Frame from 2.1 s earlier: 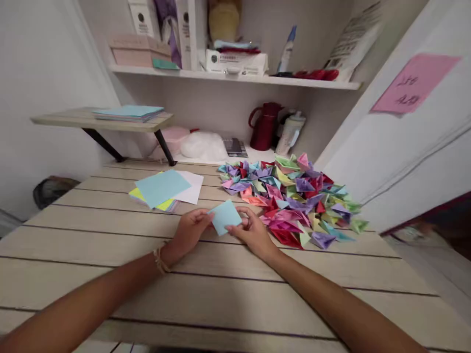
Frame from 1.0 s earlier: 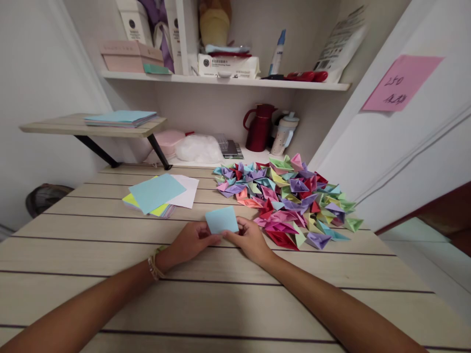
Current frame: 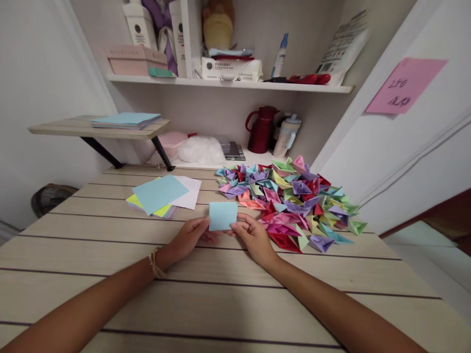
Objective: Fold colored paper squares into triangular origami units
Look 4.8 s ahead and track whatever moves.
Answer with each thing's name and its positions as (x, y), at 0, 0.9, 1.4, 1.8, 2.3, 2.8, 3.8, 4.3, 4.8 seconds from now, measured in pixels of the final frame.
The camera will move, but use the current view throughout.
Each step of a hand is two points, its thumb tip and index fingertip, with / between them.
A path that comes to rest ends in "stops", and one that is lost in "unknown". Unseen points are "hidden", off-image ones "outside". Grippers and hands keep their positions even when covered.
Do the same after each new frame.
light blue origami paper: (223, 216) (217, 219) (218, 219) (217, 221) (217, 218) (217, 221) (207, 214) (209, 209) (214, 228)
left hand: (212, 222)/(219, 231) (212, 223)/(214, 220) (221, 238)/(219, 229) (220, 237)/(219, 233) (222, 237)/(222, 234) (223, 234)/(222, 238) (213, 229)/(211, 235) (205, 220)/(211, 218) (210, 226)/(214, 218)
right hand: (234, 227)/(230, 216) (224, 246)/(220, 229) (231, 226)/(237, 229) (230, 225)/(232, 228) (232, 225)/(233, 228) (231, 225)/(232, 229) (232, 230)/(236, 228) (230, 230)/(234, 211) (223, 258)/(218, 225)

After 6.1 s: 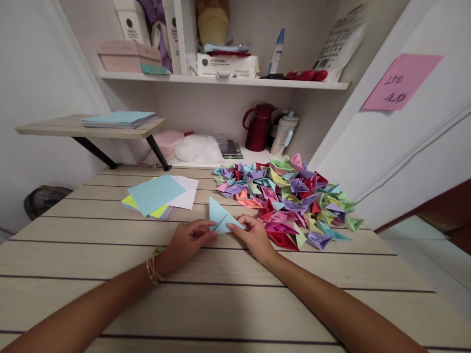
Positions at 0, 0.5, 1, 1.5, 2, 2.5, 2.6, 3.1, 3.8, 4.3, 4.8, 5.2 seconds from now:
light blue origami paper: (222, 218) (225, 222) (224, 220) (222, 219) (220, 222) (221, 222) (221, 223) (220, 223) (218, 221) (214, 220) (219, 229) (219, 228)
right hand: (230, 228)/(237, 232) (230, 227)/(239, 230) (230, 228)/(238, 229) (231, 227)/(238, 222) (228, 231)/(234, 221) (224, 239)/(228, 215) (223, 239)/(228, 216) (225, 241)/(228, 220) (225, 237)/(229, 224) (229, 237)/(236, 227) (234, 226)/(227, 227) (228, 231)/(224, 234)

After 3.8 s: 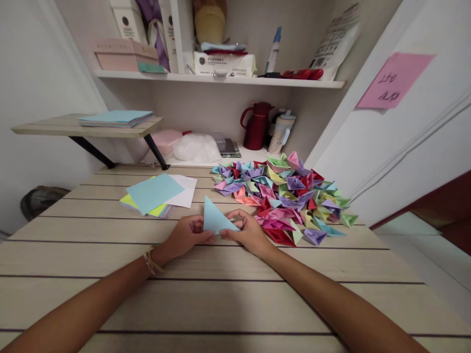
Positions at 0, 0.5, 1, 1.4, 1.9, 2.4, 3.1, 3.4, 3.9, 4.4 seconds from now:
light blue origami paper: (216, 219) (212, 218) (217, 226) (217, 226) (220, 229) (219, 239) (219, 230) (222, 232) (224, 240) (224, 237)
left hand: (214, 235)/(214, 229) (209, 234)/(209, 227) (210, 230)/(210, 232) (211, 231)/(212, 232) (211, 237)/(212, 232) (211, 239)/(211, 238) (211, 236)/(213, 232) (211, 235)/(214, 232) (213, 239)/(216, 242) (213, 236)/(216, 236)
right hand: (222, 235)/(227, 222) (227, 234)/(234, 225) (231, 223)/(225, 225) (226, 229)/(222, 231) (225, 233)/(227, 236) (226, 246)/(222, 240) (226, 234)/(221, 230) (227, 238)/(224, 239) (226, 245)/(217, 228) (225, 239)/(217, 232)

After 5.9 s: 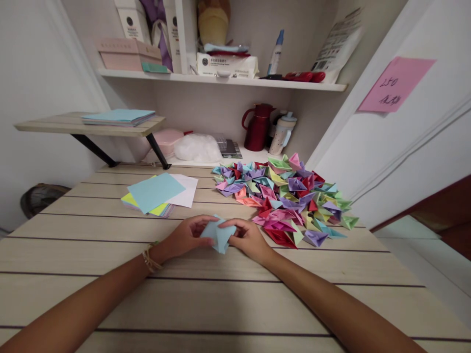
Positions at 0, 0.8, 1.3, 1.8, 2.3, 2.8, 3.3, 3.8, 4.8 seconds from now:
light blue origami paper: (218, 234) (218, 231) (219, 231) (219, 228) (214, 241) (216, 244) (221, 227) (218, 223) (217, 223)
left hand: (214, 246)/(219, 221) (211, 236)/(215, 224) (211, 232)/(214, 225) (208, 222)/(206, 225) (212, 228)/(214, 220) (210, 226)/(215, 225) (212, 232)/(213, 226) (206, 221)/(204, 220) (206, 218)/(205, 220)
right hand: (226, 240)/(220, 228) (228, 233)/(223, 226) (228, 229)/(227, 230) (231, 221)/(230, 226) (224, 236)/(221, 226) (224, 231)/(223, 229) (232, 222)/(231, 221) stops

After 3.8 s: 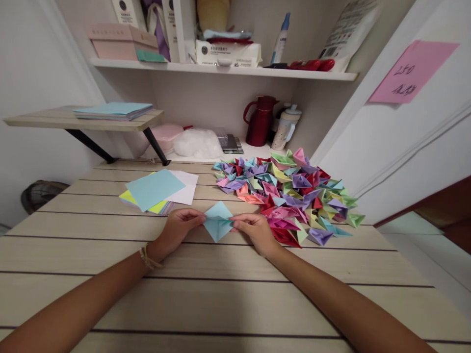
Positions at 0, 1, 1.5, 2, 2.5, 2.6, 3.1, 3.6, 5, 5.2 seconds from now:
light blue origami paper: (219, 222) (218, 221) (219, 225) (218, 234) (217, 233) (217, 235) (217, 237) (217, 237) (215, 241) (216, 242)
left hand: (206, 219)/(204, 218) (206, 216)/(205, 218) (210, 221)/(208, 219) (214, 231)/(216, 216) (214, 229)/(215, 216) (214, 228)/(214, 218) (214, 228)/(214, 218) (214, 229)/(215, 218) (215, 229)/(215, 221) (214, 228)/(213, 224)
right hand: (232, 224)/(230, 220) (233, 222)/(233, 222) (233, 220)/(233, 226) (228, 227)/(229, 231) (228, 225)/(225, 221) (227, 226)/(225, 220) (227, 226)/(224, 221) (227, 227)/(224, 221) (225, 231)/(222, 225) (226, 229)/(223, 225)

